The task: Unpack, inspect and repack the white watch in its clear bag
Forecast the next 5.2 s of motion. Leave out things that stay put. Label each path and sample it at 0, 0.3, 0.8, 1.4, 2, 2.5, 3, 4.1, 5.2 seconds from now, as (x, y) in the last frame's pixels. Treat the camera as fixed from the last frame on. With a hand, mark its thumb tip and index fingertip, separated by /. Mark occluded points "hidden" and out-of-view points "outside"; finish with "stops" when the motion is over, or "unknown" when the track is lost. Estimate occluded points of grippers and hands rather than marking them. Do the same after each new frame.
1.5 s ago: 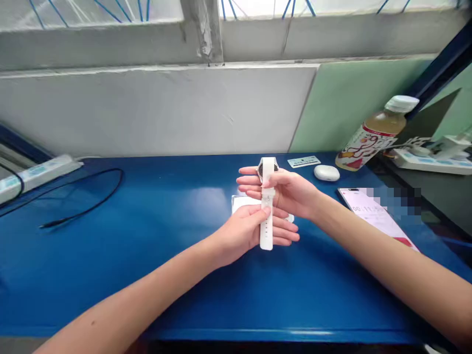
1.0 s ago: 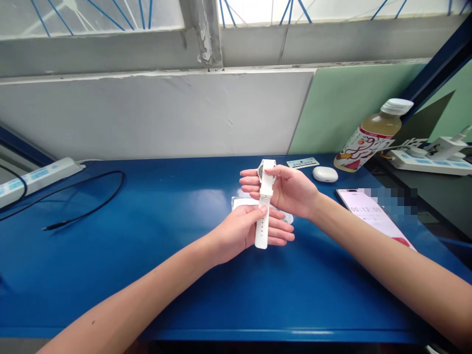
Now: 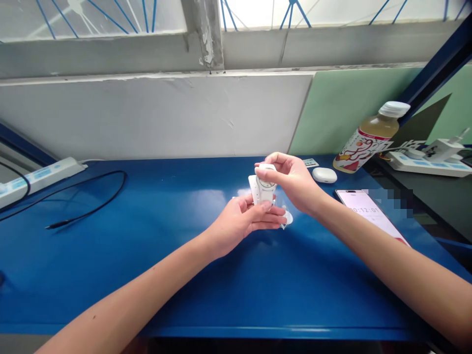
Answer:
white watch: (265, 185) (268, 198) (267, 197) (264, 189) (295, 202) (290, 209) (286, 211) (281, 211) hidden
left hand: (275, 201)/(281, 201) (278, 204)/(294, 223) (275, 204)/(288, 221) (257, 201)/(263, 191) (268, 226)/(268, 203) (268, 221)/(267, 202) (268, 224)/(267, 204) (270, 225)/(267, 205) (273, 234)/(268, 203)
right hand: (256, 171)/(267, 172) (263, 159)/(245, 183) (276, 144)/(246, 176) (277, 193)/(260, 183) (309, 211)/(296, 200) (298, 219)/(287, 206) (289, 217)/(282, 209) (298, 217)/(286, 207) (297, 215)/(282, 202)

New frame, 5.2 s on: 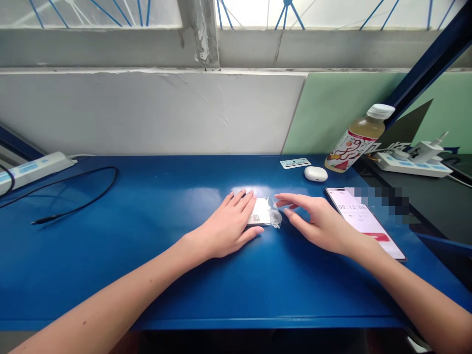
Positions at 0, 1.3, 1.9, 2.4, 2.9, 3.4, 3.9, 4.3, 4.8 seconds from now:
white watch: hidden hidden hidden (277, 206) (272, 214) (279, 218) (277, 214) stops
clear plastic bag with card and tag: (258, 210) (257, 212) (262, 214) (272, 216) (269, 223) (279, 226) (275, 219) stops
left hand: (264, 230)/(260, 200) (259, 227)/(260, 201) (261, 226)/(266, 205) (269, 213)/(281, 206) (265, 210)/(260, 201) (252, 210)/(254, 208) (249, 208)/(252, 204) (249, 208)/(251, 208) (249, 210)/(248, 210)
right hand: (287, 211)/(273, 198) (269, 232)/(260, 210) (284, 210)/(269, 203) (290, 201)/(284, 199) (282, 200)/(275, 198) (288, 200)/(286, 202) (284, 240)/(270, 197) (281, 234)/(272, 193) (280, 237)/(271, 193)

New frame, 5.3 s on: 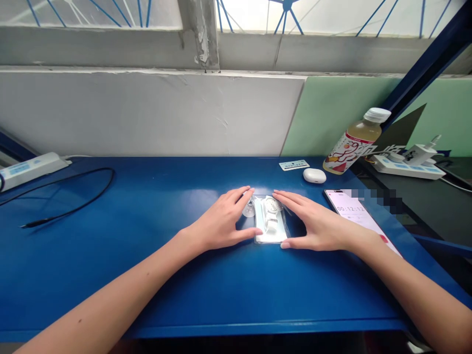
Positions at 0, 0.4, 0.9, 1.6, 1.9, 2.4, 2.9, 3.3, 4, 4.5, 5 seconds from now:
white watch: (271, 215) (271, 213) (271, 214) (271, 215) (272, 216) (272, 217) (270, 214) (272, 206) hidden hidden hidden
clear plastic bag with card and tag: (270, 220) (269, 220) (270, 220) (265, 217) (266, 216) (266, 215) (265, 214) (267, 206) (266, 217) stops
left hand: (261, 232)/(258, 192) (260, 238)/(255, 195) (262, 250)/(256, 195) (245, 210)/(253, 196) (256, 240)/(254, 199) (250, 232)/(252, 199) (252, 228)/(253, 203) (254, 213)/(256, 187) (253, 234)/(262, 203) (256, 234)/(257, 203) (257, 233)/(258, 206)

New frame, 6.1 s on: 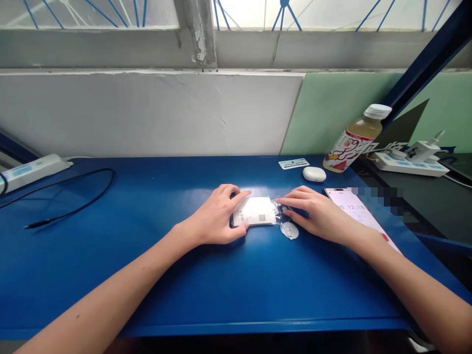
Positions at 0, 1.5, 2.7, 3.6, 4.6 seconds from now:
white watch: hidden (288, 209) (307, 169) (270, 169) (251, 180)
clear plastic bag with card and tag: (257, 211) (258, 208) (267, 216) stops
left hand: (247, 226)/(253, 194) (254, 223)/(255, 200) (262, 233)/(261, 198) (259, 203)/(274, 211) (259, 191)/(267, 198)
right hand: (287, 212)/(273, 208) (289, 213)/(281, 204) (320, 173)/(309, 165) (249, 160)/(267, 172) (249, 150)/(228, 155)

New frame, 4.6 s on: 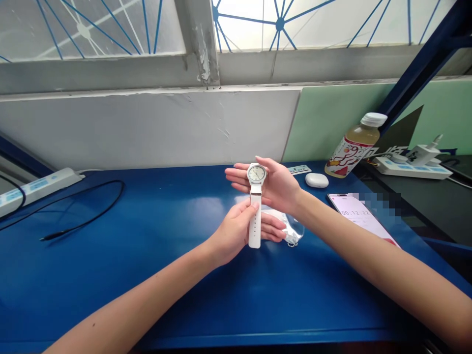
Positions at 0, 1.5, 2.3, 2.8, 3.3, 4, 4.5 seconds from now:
white watch: (256, 189) (252, 185) (263, 178) (253, 188) (253, 192) (263, 194) (280, 215)
left hand: (265, 199)/(272, 205) (260, 205)/(264, 202) (250, 194)/(276, 203) (262, 201)/(267, 194) (267, 207)/(274, 210) (252, 210)/(258, 198) (265, 224)/(280, 213)
right hand: (253, 160)/(234, 165) (251, 157)/(245, 165) (272, 148)/(248, 152) (243, 163)/(253, 175) (243, 173)/(233, 171) (278, 198)/(269, 177) (294, 221)/(283, 208)

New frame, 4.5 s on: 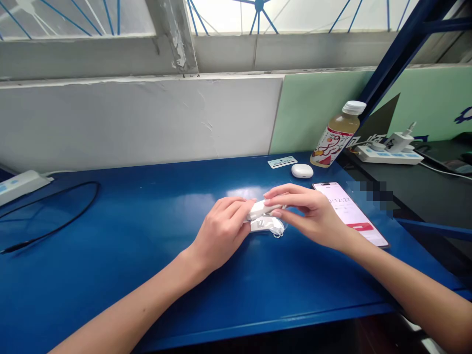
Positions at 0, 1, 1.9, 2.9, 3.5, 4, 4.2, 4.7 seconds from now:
white watch: (262, 208) (275, 203) (266, 205) hidden hidden hidden hidden hidden
clear plastic bag with card and tag: (262, 222) (248, 209) (249, 209) (251, 211) stops
left hand: (248, 218)/(263, 206) (244, 221)/(249, 194) (245, 222)/(250, 198) (248, 224)/(252, 202) (251, 226)/(254, 204) unknown
right hand: (275, 214)/(264, 201) (283, 201)/(271, 198) (275, 212)/(265, 207) (281, 217)/(262, 199) (281, 213)/(266, 199) (276, 212)/(264, 204) (270, 217)/(262, 208) (270, 219)/(259, 214)

